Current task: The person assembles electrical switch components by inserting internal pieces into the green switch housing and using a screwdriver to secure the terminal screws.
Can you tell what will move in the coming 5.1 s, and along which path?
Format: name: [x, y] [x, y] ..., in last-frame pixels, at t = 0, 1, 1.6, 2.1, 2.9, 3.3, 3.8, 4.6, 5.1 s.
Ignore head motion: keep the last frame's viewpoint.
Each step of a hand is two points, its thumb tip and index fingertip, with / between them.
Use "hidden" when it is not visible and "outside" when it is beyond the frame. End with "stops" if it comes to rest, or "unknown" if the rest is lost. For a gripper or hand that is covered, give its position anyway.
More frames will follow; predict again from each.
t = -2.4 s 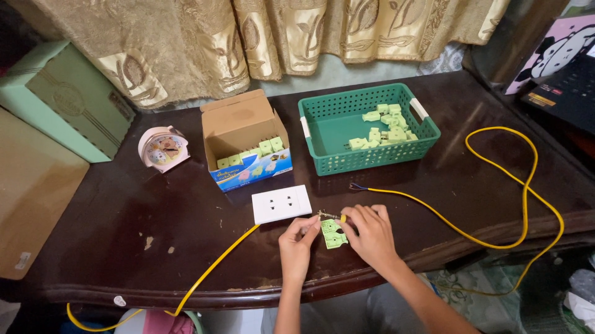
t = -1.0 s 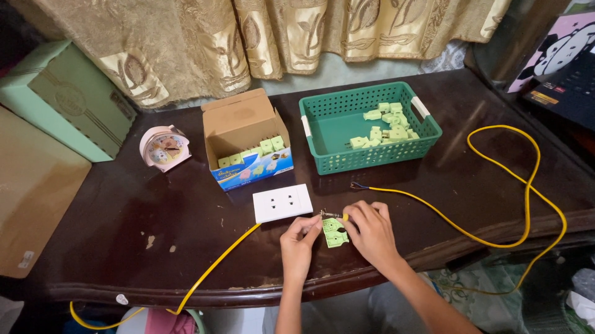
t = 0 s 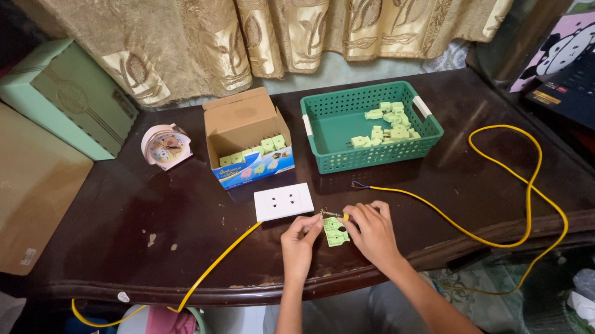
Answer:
small screwdriver with red and yellow handle: [346, 217] [346, 214] [372, 184] [384, 177] [391, 179] stops
yellow cable with stripped wire ends: [530, 186] [530, 186] [530, 186] [532, 185] [519, 182] stops
left hand: [322, 223]/[323, 217] [321, 223]/[323, 217] [312, 218]/[313, 213] [315, 218]/[314, 211] [315, 216]/[311, 202] [313, 221]/[314, 210] [312, 225]/[307, 228] [318, 220]/[316, 207] [317, 218]/[320, 212]
right hand: [342, 218]/[346, 214] [341, 218]/[344, 212] [373, 188]/[373, 182] [383, 187]/[387, 180] [356, 209]/[355, 208] [358, 210]/[358, 212] [360, 212]/[358, 213] [356, 219]/[356, 221] [360, 221]/[361, 223]

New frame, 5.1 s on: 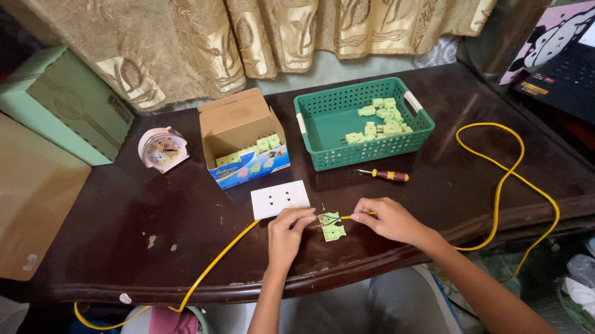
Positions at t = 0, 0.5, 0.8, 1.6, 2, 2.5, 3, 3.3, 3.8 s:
light green plug housing half: [334, 233] [334, 233] [334, 233] [334, 233] [334, 233] [332, 234] [332, 223] [331, 217] [331, 216]
left hand: [313, 216]/[315, 210] [312, 220]/[320, 220] [310, 221]/[319, 221] [312, 221]/[317, 216] [314, 230]/[319, 223] [325, 240]/[328, 234] [331, 233]/[331, 218] [329, 224]/[330, 218] [327, 224]/[327, 214]
right hand: [356, 217]/[357, 219] [357, 214]/[358, 217] [355, 216]/[357, 218] [351, 214]/[355, 215] [350, 214]/[355, 216] [350, 214]/[355, 216] [351, 214]/[355, 215] [351, 215]/[356, 215] [342, 223]/[338, 210]

